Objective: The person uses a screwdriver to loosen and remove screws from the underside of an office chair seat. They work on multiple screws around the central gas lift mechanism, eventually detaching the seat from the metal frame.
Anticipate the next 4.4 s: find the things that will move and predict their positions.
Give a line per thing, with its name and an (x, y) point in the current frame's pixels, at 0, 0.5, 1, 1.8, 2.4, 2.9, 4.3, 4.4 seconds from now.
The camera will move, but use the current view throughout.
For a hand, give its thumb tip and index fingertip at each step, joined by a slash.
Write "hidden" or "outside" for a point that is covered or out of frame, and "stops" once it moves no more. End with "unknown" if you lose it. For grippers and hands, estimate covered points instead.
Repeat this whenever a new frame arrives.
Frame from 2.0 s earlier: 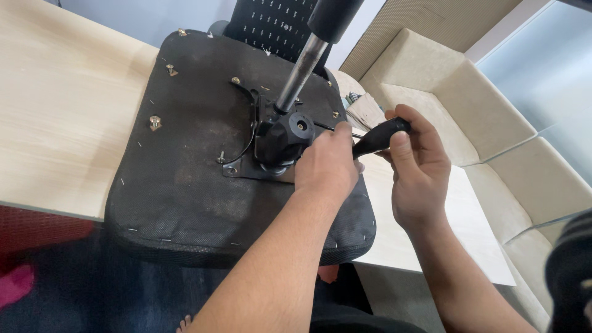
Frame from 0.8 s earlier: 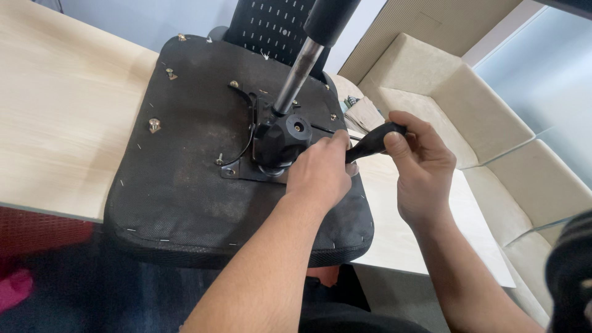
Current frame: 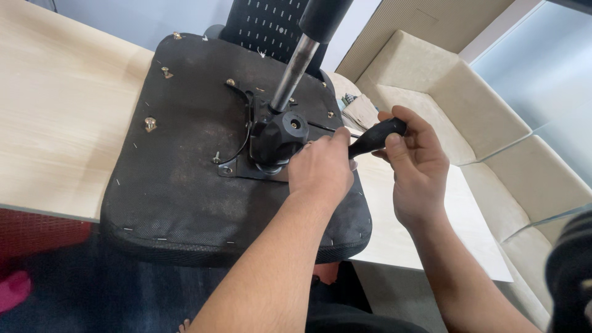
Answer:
left hand: (349, 165)/(340, 147) (354, 163)/(342, 146) (344, 157)/(342, 144) (351, 169)/(348, 147) (353, 164)/(355, 142) (354, 165)/(350, 143) (358, 170)/(342, 145) (358, 168)/(342, 142)

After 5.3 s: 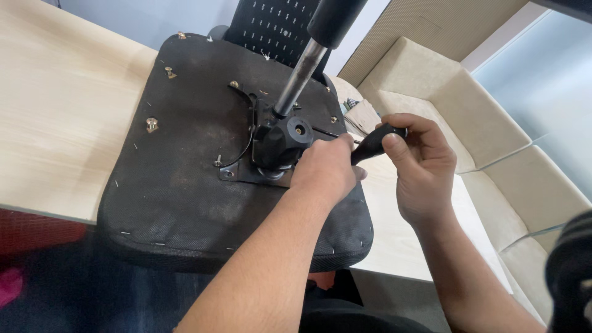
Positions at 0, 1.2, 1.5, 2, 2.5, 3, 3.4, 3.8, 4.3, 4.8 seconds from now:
left hand: (361, 177)/(348, 156) (355, 170)/(342, 145) (354, 169)/(348, 144) (359, 168)/(350, 152) (358, 167)/(352, 150) (354, 165)/(349, 147) (356, 170)/(344, 145) (355, 171)/(342, 144) (354, 173)/(338, 144) (344, 157)/(348, 141)
right hand: (388, 136)/(391, 117) (400, 145)/(398, 124) (394, 140)/(393, 119) (395, 140)/(397, 116) (391, 141)/(396, 114) (395, 139)/(397, 112) (390, 140)/(392, 116) (387, 144)/(390, 119) (386, 146)/(386, 116) (389, 135)/(388, 114)

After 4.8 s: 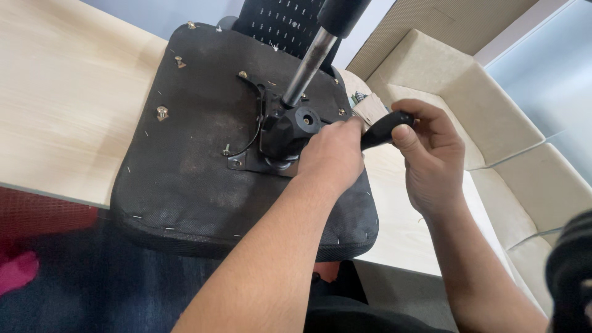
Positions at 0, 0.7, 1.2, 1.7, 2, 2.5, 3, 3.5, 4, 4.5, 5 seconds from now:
left hand: (352, 148)/(356, 132) (361, 158)/(354, 138) (356, 156)/(356, 135) (354, 157)/(351, 139) (354, 153)/(346, 141) (362, 157)/(353, 139) (361, 158)/(351, 139) (368, 162)/(353, 140) (364, 157)/(356, 138) (360, 157)/(352, 137) (373, 164)/(351, 141)
right hand: (399, 126)/(399, 104) (401, 123)/(398, 104) (397, 123)/(400, 101) (393, 127)/(397, 105) (405, 126)/(400, 101) (405, 130)/(405, 105) (406, 131)/(407, 107) (412, 132)/(412, 106) (413, 132)/(415, 109) (403, 140)/(409, 115) (398, 136)/(407, 109)

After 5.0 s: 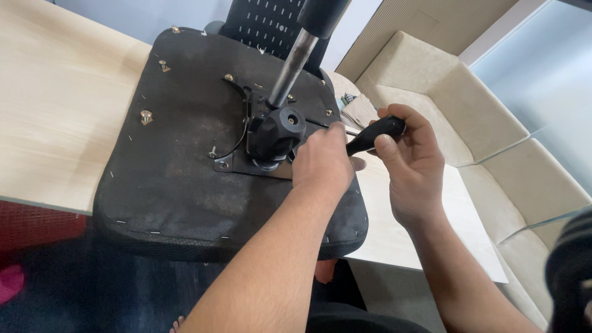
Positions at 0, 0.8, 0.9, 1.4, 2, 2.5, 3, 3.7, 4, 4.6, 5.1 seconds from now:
black-handled screwdriver: (368, 138) (366, 134) (365, 133) (366, 137) (369, 135) (372, 138) (370, 138) (371, 139) (372, 139) (372, 134) (368, 126)
left hand: (361, 166)/(339, 143) (354, 158)/(347, 144) (352, 162)/(342, 143) (351, 162)/(342, 153) (350, 158)/(341, 142) (346, 158)/(344, 142) (352, 162)/(344, 145) (353, 165)/(338, 143) (345, 161)/(349, 140) (350, 156)/(345, 136) (342, 147)/(340, 133)
right hand: (383, 138)/(390, 111) (388, 128)/(386, 104) (386, 132)/(383, 106) (391, 129)/(384, 105) (394, 129)/(389, 105) (393, 134)/(394, 111) (390, 135)/(389, 113) (393, 140)/(396, 116) (389, 137)/(393, 115) (395, 134)/(396, 110) (393, 120)/(387, 100)

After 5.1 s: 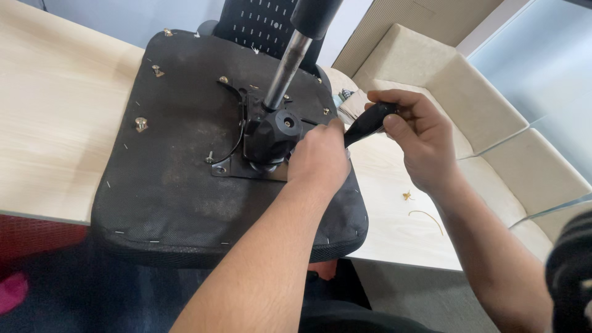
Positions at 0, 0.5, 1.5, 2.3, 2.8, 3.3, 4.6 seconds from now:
black-handled screwdriver: (364, 125) (358, 117) (367, 126) (369, 128) (373, 128) (370, 128) (382, 137)
left hand: (339, 148)/(336, 133) (343, 150)/(332, 127) (344, 151)/(337, 138) (351, 154)/(343, 130) (344, 156)/(350, 134) (343, 155)/(342, 139) (314, 170)/(315, 168)
right hand: (389, 119)/(382, 98) (379, 112)/(370, 86) (395, 112)/(392, 95) (397, 114)/(393, 101) (395, 118)/(396, 102) (394, 121)/(396, 98) (420, 124)/(427, 108)

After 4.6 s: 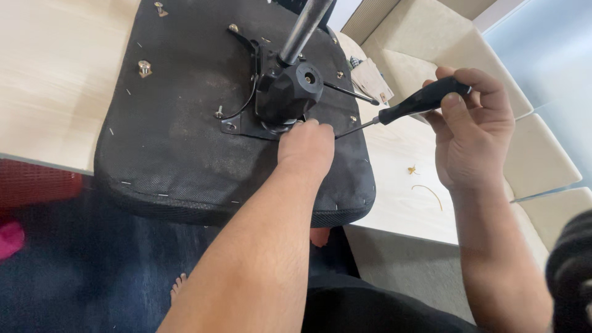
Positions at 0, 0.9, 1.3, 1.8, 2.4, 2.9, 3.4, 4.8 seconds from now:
black-handled screwdriver: (404, 108) (404, 121) (403, 118) (389, 131) (374, 151) (375, 236) (368, 199) (391, 235)
black office chair: (244, 97) (244, 97) (244, 97) (244, 97) (244, 97) (243, 104) (254, 107) (257, 90)
left hand: (322, 140)/(323, 139) (312, 130)/(305, 128) (317, 131)/(314, 129) (271, 132)/(258, 121) (212, 105)/(204, 102) (169, 118)/(107, 106) (193, 134)/(133, 138) (211, 103)/(155, 113)
right hand: (449, 97)/(460, 79) (449, 109)/(460, 90) (451, 106)/(463, 86) (443, 112)/(442, 98) (418, 140)/(408, 134) (335, 202)/(352, 178) (340, 217)/(350, 168) (373, 194)/(380, 180)

